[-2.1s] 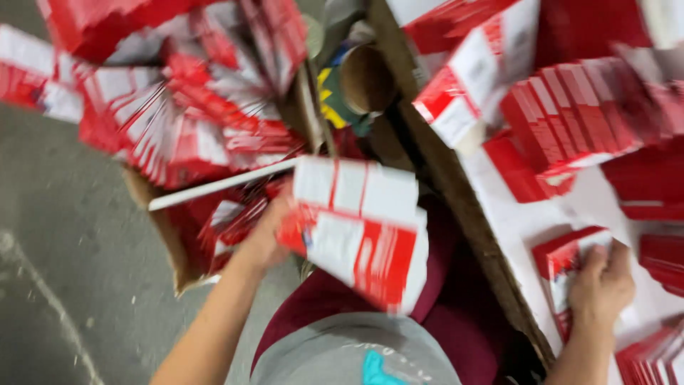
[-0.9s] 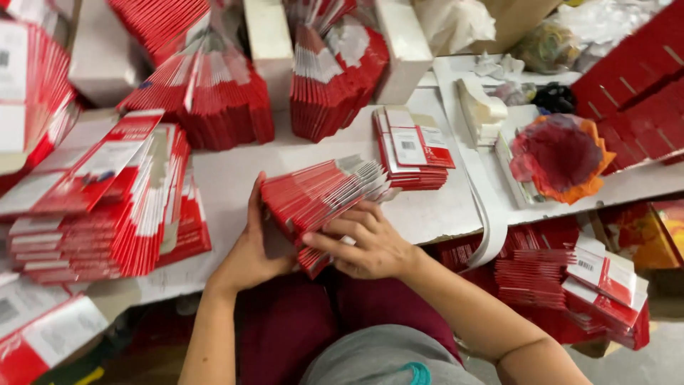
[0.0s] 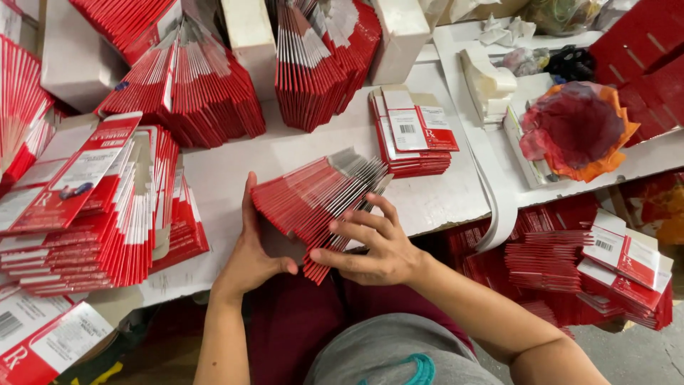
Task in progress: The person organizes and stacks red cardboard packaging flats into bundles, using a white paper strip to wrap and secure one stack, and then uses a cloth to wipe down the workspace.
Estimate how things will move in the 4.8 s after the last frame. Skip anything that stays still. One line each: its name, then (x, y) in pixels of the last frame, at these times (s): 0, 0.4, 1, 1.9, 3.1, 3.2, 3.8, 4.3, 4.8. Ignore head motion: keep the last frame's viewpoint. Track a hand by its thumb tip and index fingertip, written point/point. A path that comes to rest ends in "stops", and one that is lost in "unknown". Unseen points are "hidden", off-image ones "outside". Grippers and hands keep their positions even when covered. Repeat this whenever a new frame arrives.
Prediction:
thick stack of red carton flats: (315, 205) (317, 197) (326, 200) (320, 204) (295, 200) (297, 191) (291, 190) (305, 190) (296, 193)
left hand: (294, 274)/(245, 177) (303, 269)/(244, 175) (301, 246)/(232, 191) (298, 237)/(232, 177) (305, 253)/(223, 181) (309, 253)/(227, 185) (302, 243)/(258, 188) (316, 245)/(264, 189) (317, 241)/(238, 178)
right hand: (327, 259)/(313, 259) (327, 258)/(314, 250) (343, 266)/(334, 261) (350, 255)/(346, 257) (338, 223)/(365, 134) (333, 227)/(359, 132) (347, 215)/(362, 143) (352, 215)/(359, 196) (345, 211)/(331, 195)

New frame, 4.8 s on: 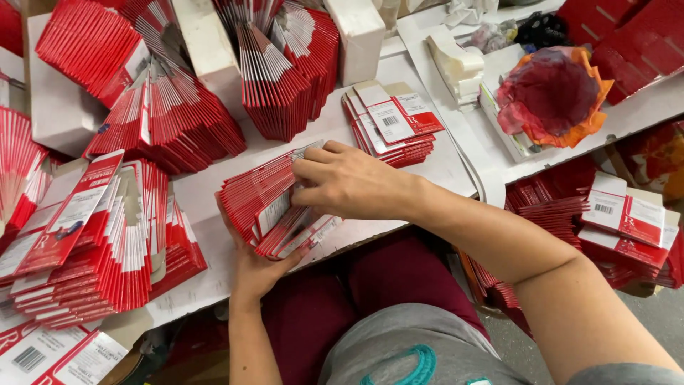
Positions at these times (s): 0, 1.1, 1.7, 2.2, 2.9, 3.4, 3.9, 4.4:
thick stack of red carton flats: (273, 205) (277, 206) (285, 211) (294, 209) (292, 216) (284, 210) stops
left hand: (306, 247)/(219, 201) (303, 243)/(280, 219) (300, 242)/(268, 217) (299, 250)/(237, 208) (304, 296)/(221, 212) (306, 295)/(242, 211) (315, 263)/(228, 222) (309, 246)/(223, 206)
right hand: (318, 214)/(299, 201) (289, 175)/(284, 160) (291, 172)/(291, 153) (348, 242)/(356, 241) (332, 254)/(332, 238) (317, 257)/(268, 247) (319, 236)/(323, 137) (307, 237)/(340, 152)

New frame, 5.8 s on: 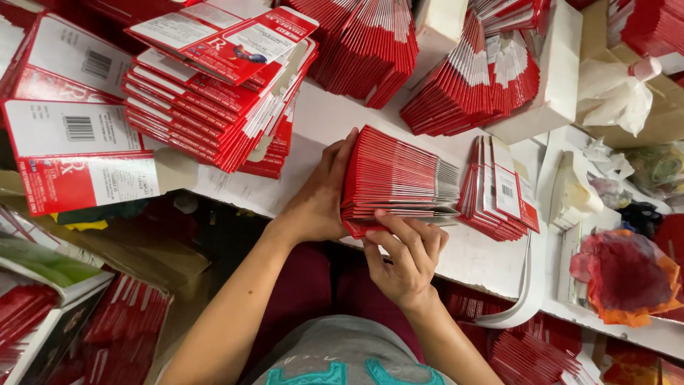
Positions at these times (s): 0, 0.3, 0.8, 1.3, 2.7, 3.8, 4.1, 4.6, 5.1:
small bundle of red carton flats: hidden hidden hidden hidden hidden (548, 155) (493, 156) (519, 173) (519, 173)
left hand: (373, 227)/(349, 128) (373, 226)/(349, 128) (372, 226)/(348, 131) (372, 224)/(348, 133) (360, 243)/(352, 131) (370, 211)/(357, 144) (371, 218)/(354, 147) (377, 226)/(365, 145) (374, 228)/(363, 143)
right hand: (368, 233)/(371, 233) (370, 231)/(372, 232) (363, 232)/(367, 209) (367, 233)/(368, 219) (366, 250)/(374, 217) (548, 182)/(571, 148) (483, 148)/(521, 132) (378, 236)/(386, 226) (381, 231)/(385, 232)

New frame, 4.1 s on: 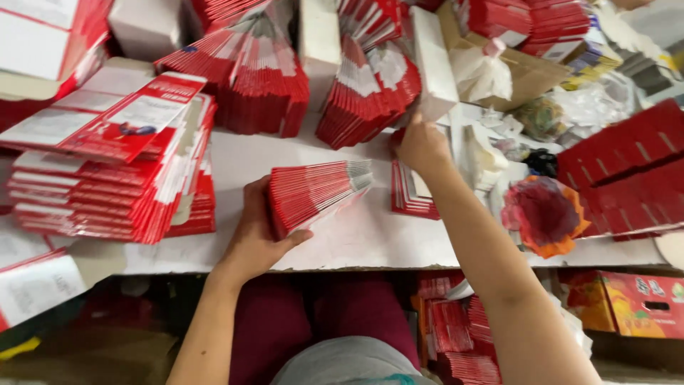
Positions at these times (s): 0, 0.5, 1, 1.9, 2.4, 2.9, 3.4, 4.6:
thick stack of red carton flats: (315, 192) (318, 201) (318, 203) (321, 206) (319, 204) (320, 203) (318, 207) (304, 185)
small bundle of red carton flats: (406, 144) (427, 153) (427, 153) (427, 153) (427, 153) (427, 153) (427, 153) hidden
left hand: (309, 234)/(272, 175) (317, 240)/(277, 171) (314, 243)/(275, 170) (316, 243)/(273, 171) (315, 244)/(270, 172) (312, 240)/(271, 170) (308, 267)/(279, 182) (295, 218)/(269, 175)
right hand: (396, 139)/(421, 118) (316, 249)/(315, 238) (320, 244)/(319, 244) (316, 252)/(309, 241) (313, 250)/(308, 241) (308, 253)/(299, 229) (316, 264)/(304, 227) (448, 219)/(441, 175)

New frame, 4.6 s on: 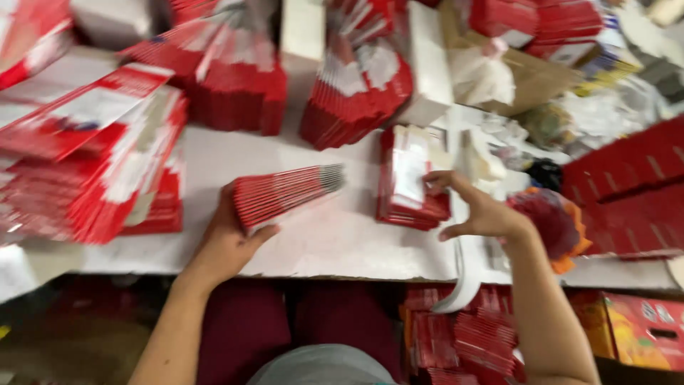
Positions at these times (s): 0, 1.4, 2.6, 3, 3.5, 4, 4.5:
thick stack of red carton flats: (286, 195) (294, 205) (294, 205) (285, 210) (309, 204) (274, 176) (279, 181)
small bundle of red carton flats: hidden hidden hidden hidden hidden (318, 179) (370, 206)
left hand: (275, 228)/(250, 183) (281, 237)/(251, 175) (279, 239)/(252, 174) (276, 242)/(257, 178) (286, 241)/(274, 196) (259, 226)/(251, 194) (253, 213)/(249, 192)
right hand: (434, 236)/(429, 191) (292, 239)/(283, 231) (281, 246)/(269, 215) (278, 246)/(264, 215) (308, 239)/(290, 227) (264, 247)/(262, 239) (410, 208)/(387, 184)

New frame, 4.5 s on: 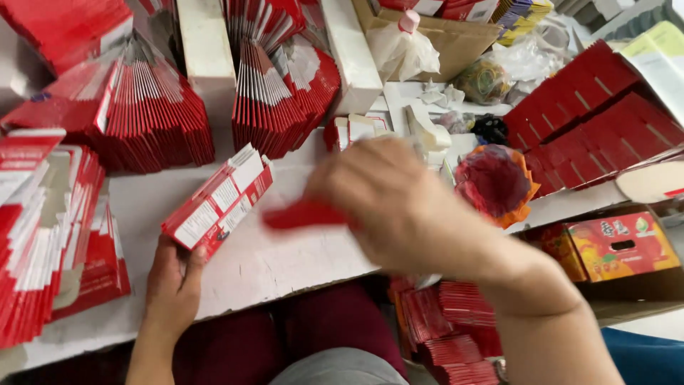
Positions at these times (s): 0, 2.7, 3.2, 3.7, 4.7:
thick stack of red carton flats: (219, 203) hidden hidden (281, 280) (231, 325)
small bundle of red carton flats: (308, 216) hidden hidden hidden (368, 138)
handful of red and white carton flats: hidden outside outside outside (136, 353)
left hand: (200, 246)/(189, 224) outside outside outside outside

